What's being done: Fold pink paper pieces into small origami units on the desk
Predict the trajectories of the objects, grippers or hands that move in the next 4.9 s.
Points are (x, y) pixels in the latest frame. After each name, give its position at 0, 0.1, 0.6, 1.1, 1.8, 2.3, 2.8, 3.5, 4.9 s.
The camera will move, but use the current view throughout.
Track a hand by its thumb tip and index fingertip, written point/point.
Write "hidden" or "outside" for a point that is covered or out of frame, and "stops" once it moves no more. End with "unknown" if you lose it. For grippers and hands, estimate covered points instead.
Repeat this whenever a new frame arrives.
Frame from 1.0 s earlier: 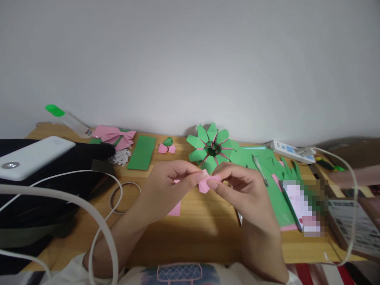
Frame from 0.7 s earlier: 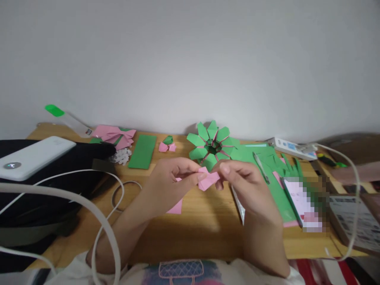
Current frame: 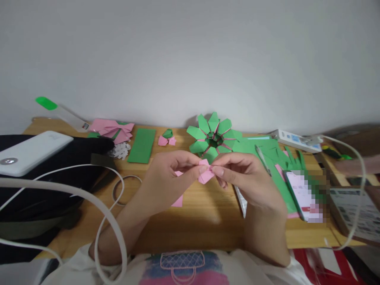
small folded pink origami unit: (205, 171) (205, 170) (206, 164) (209, 169) (210, 169) (212, 170) (211, 169) (186, 192) (168, 154)
left hand: (207, 167)/(208, 173) (207, 166)/(207, 171) (206, 164)/(210, 166) (210, 169)/(208, 145) (210, 170)/(214, 169) (211, 171)/(216, 160) (210, 172)/(219, 163) (186, 185)/(186, 191) (170, 149)/(169, 147)
right hand: (212, 171)/(212, 172) (211, 168)/(211, 172) (212, 162)/(210, 167) (215, 170)/(207, 158) (213, 170)/(209, 169) (213, 171)/(212, 172) (215, 172)/(215, 174) (190, 187)/(192, 196) (171, 196)/(167, 181)

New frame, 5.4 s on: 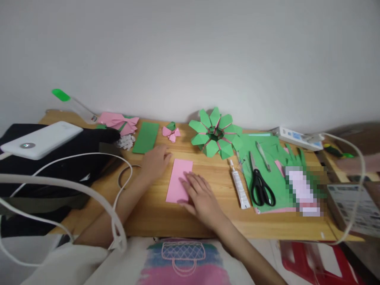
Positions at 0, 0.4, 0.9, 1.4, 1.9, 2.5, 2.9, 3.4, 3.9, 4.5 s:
pink rectangular paper sheet: (179, 180) (179, 180) (180, 178) (180, 177) (185, 173) (221, 134) (196, 142) stops
left hand: (170, 153)/(170, 149) (172, 196)/(176, 171) (175, 193)/(177, 171) (176, 190)/(178, 171) (184, 171)/(183, 169) (188, 181)/(192, 169) (204, 140)/(212, 128) (203, 135)/(205, 125) (200, 133)/(197, 136) (200, 136)/(195, 139)
right hand: (180, 202)/(180, 179) (181, 200)/(183, 177) (180, 193)/(183, 176) (182, 182)/(185, 170) (192, 173)/(197, 157) (235, 130)/(229, 123) (214, 125)/(195, 131) (214, 129)/(208, 135) (208, 135)/(207, 146) (210, 135)/(209, 150)

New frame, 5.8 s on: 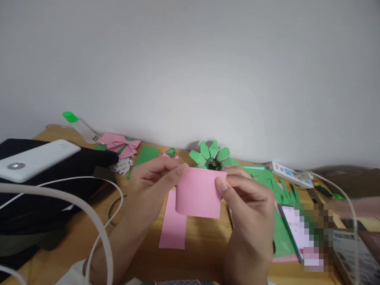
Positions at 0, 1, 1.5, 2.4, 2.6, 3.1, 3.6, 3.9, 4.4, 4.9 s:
pink rectangular paper sheet: (200, 192) (207, 177) (203, 177) (201, 209) (205, 217) (222, 206) (211, 195) (212, 182) (210, 192) (212, 204)
left hand: (186, 168)/(184, 178) (191, 167)/(189, 171) (180, 165)/(183, 171) (193, 189)/(195, 204) (200, 195)/(207, 207) (190, 184)/(193, 190) (206, 187)/(207, 190) (205, 176)/(204, 164) (214, 210)/(206, 158) (216, 192)/(212, 181)
right hand: (215, 182)/(215, 195) (223, 184)/(222, 192) (220, 184)/(221, 187) (230, 179)/(232, 184) (213, 195)/(213, 206) (241, 188)/(245, 197) (216, 186)/(216, 168) (212, 208)/(220, 170) (215, 202)/(223, 166) (215, 211)/(228, 164)

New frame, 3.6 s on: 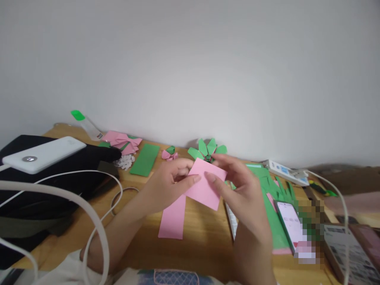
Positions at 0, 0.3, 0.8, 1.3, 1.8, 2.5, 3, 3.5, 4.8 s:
pink rectangular paper sheet: (205, 183) (206, 171) (204, 180) (206, 190) (207, 200) (204, 196) (207, 200) (206, 200) (204, 202)
left hand: (201, 176)/(202, 179) (199, 166)/(200, 157) (206, 193)/(201, 151) (210, 180)/(206, 172) (208, 176)/(207, 165) (204, 175)/(205, 170) (205, 181)/(205, 171) (204, 180)/(205, 171) (200, 173)/(202, 182)
right hand: (210, 175)/(210, 159) (205, 192)/(212, 159) (209, 189)/(216, 158) (207, 195)/(221, 156) (215, 179)/(211, 181) (206, 186)/(209, 187) (206, 185)/(210, 185) (206, 186)/(209, 186) (206, 185)/(212, 199)

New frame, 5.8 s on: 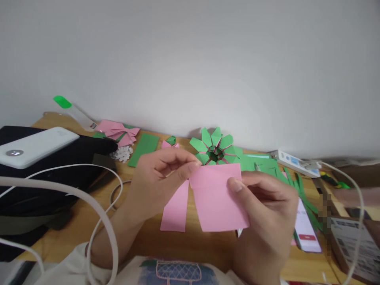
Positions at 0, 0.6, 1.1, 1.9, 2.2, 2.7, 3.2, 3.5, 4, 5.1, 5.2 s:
pink rectangular paper sheet: (218, 196) (210, 202) (206, 207) (226, 187) (206, 157) (210, 165) (215, 196) (213, 199) (204, 190) (207, 183) (208, 183)
left hand: (199, 163)/(198, 169) (203, 170)/(207, 183) (200, 173)/(207, 186) (196, 178)/(202, 180) (220, 182)/(227, 165) (198, 159)/(202, 156) (206, 160)/(209, 161) (215, 179)/(211, 177) (202, 179)/(209, 169) (207, 173)/(207, 185) (207, 173)/(208, 186)
right hand: (226, 180)/(228, 187) (219, 181)/(218, 180) (232, 181)/(232, 187) (259, 164)/(260, 166) (234, 163)/(246, 151) (215, 182)/(218, 178) (222, 180)/(218, 178) (221, 185)/(216, 177) (210, 189)/(205, 172) (219, 173)/(219, 167) (219, 172)/(219, 166)

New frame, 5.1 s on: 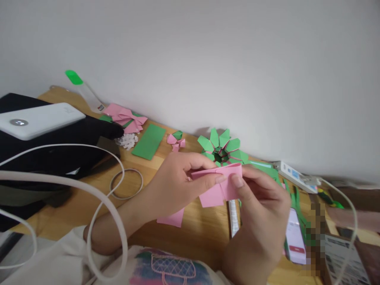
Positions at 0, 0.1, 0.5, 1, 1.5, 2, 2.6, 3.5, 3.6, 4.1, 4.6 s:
pink rectangular paper sheet: (220, 184) (221, 184) (221, 185) (221, 185) (219, 184) (219, 182) (221, 176) (217, 192) (217, 196) (213, 223) (224, 239)
left hand: (222, 174)/(220, 186) (223, 174)/(221, 187) (223, 171)/(222, 186) (221, 172)/(220, 186) (222, 171)/(217, 188) (219, 167)/(216, 180) (214, 164)/(214, 175) (219, 175)/(219, 180) (219, 176)/(222, 183) (210, 205)/(210, 215) (225, 222)/(223, 229)
right hand: (232, 176)/(234, 169) (233, 175)/(235, 169) (232, 174)/(234, 169) (232, 175)/(236, 169) (231, 173)/(232, 171) (233, 168)/(232, 170) (231, 170)/(229, 170) (228, 179)/(226, 183) (227, 182)/(225, 186) (225, 216)/(223, 229) (235, 229)/(233, 241)

